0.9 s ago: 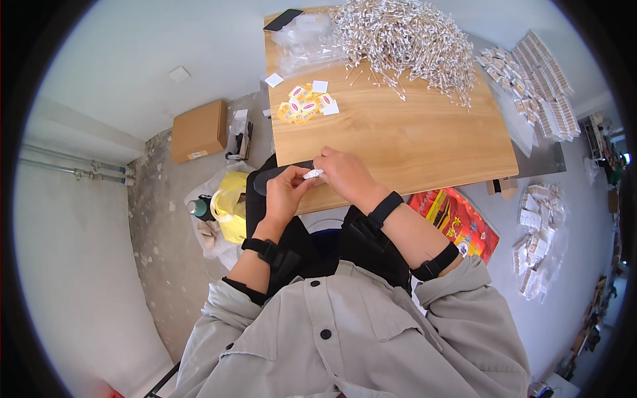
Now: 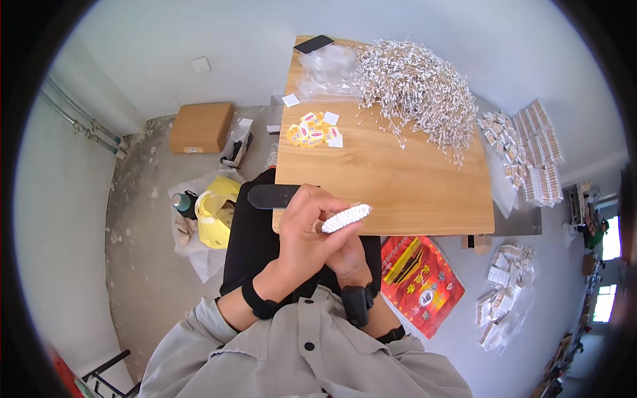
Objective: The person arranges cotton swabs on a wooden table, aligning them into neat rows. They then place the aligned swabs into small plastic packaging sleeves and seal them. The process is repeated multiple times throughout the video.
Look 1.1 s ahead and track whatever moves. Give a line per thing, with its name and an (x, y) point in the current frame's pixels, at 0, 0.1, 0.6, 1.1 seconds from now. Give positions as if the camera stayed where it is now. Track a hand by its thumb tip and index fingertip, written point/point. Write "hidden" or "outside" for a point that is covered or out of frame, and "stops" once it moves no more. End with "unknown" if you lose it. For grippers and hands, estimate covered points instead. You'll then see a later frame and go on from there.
bundle of cotton swabs in a clear sleeve: (345, 219) (341, 222) (332, 225) (340, 223)
right hand: (351, 216)/(328, 201) (348, 223)/(321, 208) (337, 228)/(314, 213) (337, 217)/(314, 206)

